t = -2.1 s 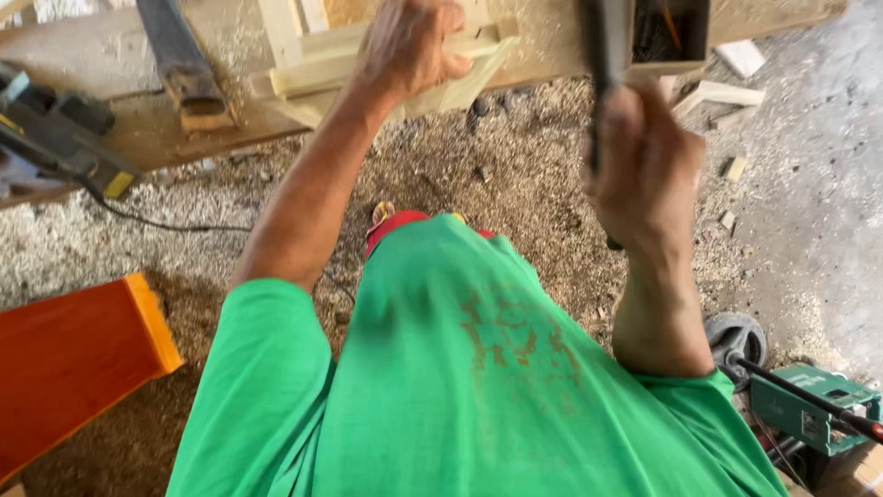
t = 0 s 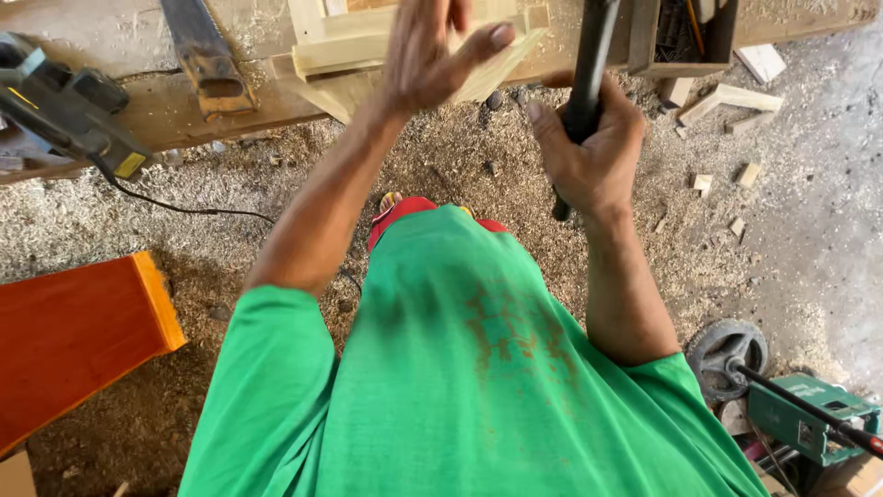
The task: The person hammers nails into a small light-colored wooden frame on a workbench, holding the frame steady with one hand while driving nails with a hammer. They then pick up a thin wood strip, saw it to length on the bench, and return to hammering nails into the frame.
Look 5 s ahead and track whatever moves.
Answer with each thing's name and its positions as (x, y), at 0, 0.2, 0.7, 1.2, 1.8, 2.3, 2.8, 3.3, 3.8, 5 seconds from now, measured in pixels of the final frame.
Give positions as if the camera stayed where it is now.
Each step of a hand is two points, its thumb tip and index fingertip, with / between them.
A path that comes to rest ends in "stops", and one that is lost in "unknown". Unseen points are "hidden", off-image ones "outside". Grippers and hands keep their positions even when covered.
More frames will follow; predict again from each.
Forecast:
black-handled claw hammer: (593, 48) (528, 68) (432, 53) (411, 45) (416, 39) (392, 63) (395, 60) (402, 62) (399, 79) (412, 57)
small metal nail: hidden hidden hidden (353, 78) hidden hidden hidden hidden (326, 43) (326, 43)
right hand: (535, 100)/(547, 90) (485, 112)/(492, 99) (400, 105)/(417, 112) (367, 65)/(377, 82) (429, 72)/(426, 101) (409, 87)/(430, 123) (421, 94)/(439, 133) (419, 93)/(443, 134) (414, 100)/(432, 149) (438, 93)/(454, 125)

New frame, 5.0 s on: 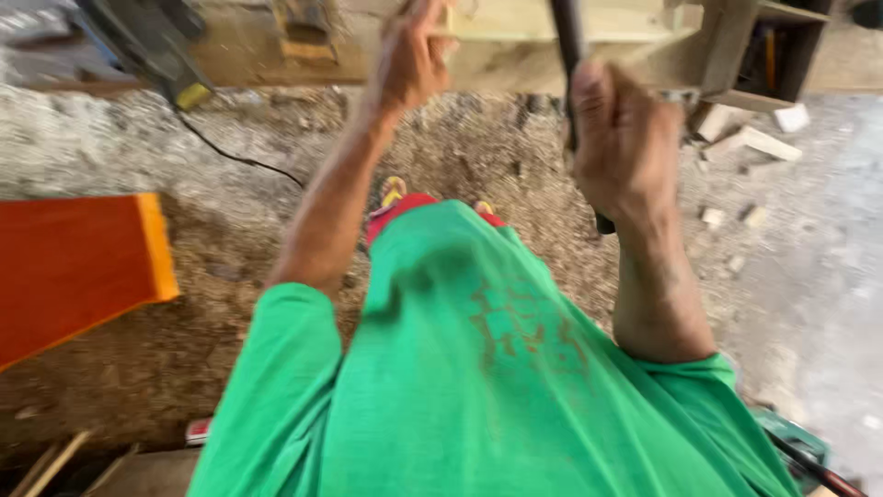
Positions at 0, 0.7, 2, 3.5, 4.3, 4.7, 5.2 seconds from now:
black-handled claw hammer: (570, 41) (852, 130) (544, 51) (596, 96) (658, 78) (651, 59) (766, 49)
small metal nail: hidden hidden hidden hidden (572, 130) outside hidden
left hand: (453, 32)/outside (453, 31)/(458, 1) (456, 35)/(452, 2) (574, 157)/(578, 47) (558, 135)/(565, 111) outside outside
right hand: (594, 82)/(583, 117) (768, 137)/(694, 120) (568, 81)/(576, 112) (553, 136)/(560, 138) (607, 101)/(601, 117) (636, 85)/(618, 122) (765, 109)/(705, 131)

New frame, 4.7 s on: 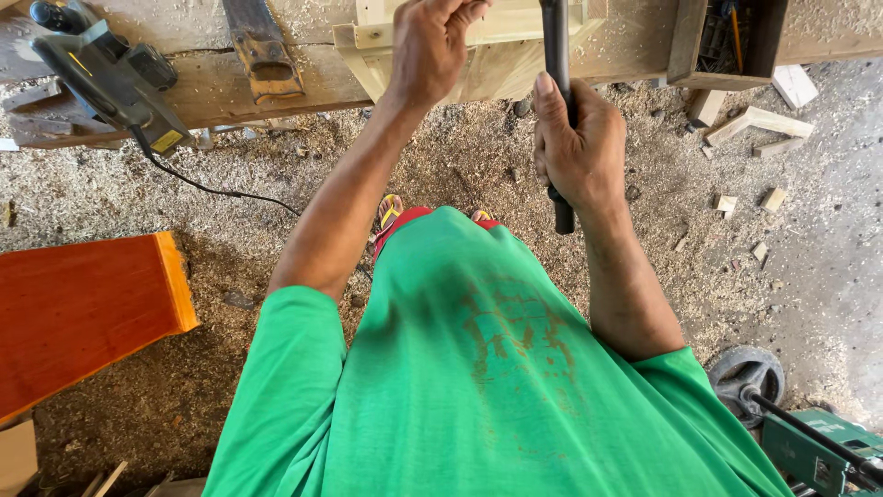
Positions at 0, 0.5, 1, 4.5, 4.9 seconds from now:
black-handled claw hammer: (556, 55) (641, 32) (678, 37) (532, 70) (620, 56)
left hand: outside (484, 5)/(489, 6) (485, 11)/(485, 12) (460, 49)/outside (553, 93)/(556, 47)
right hand: (543, 82)/(540, 120) (645, 91)/(610, 119) (659, 104)/(627, 139) (545, 96)/(548, 130) (599, 93)/(608, 103)

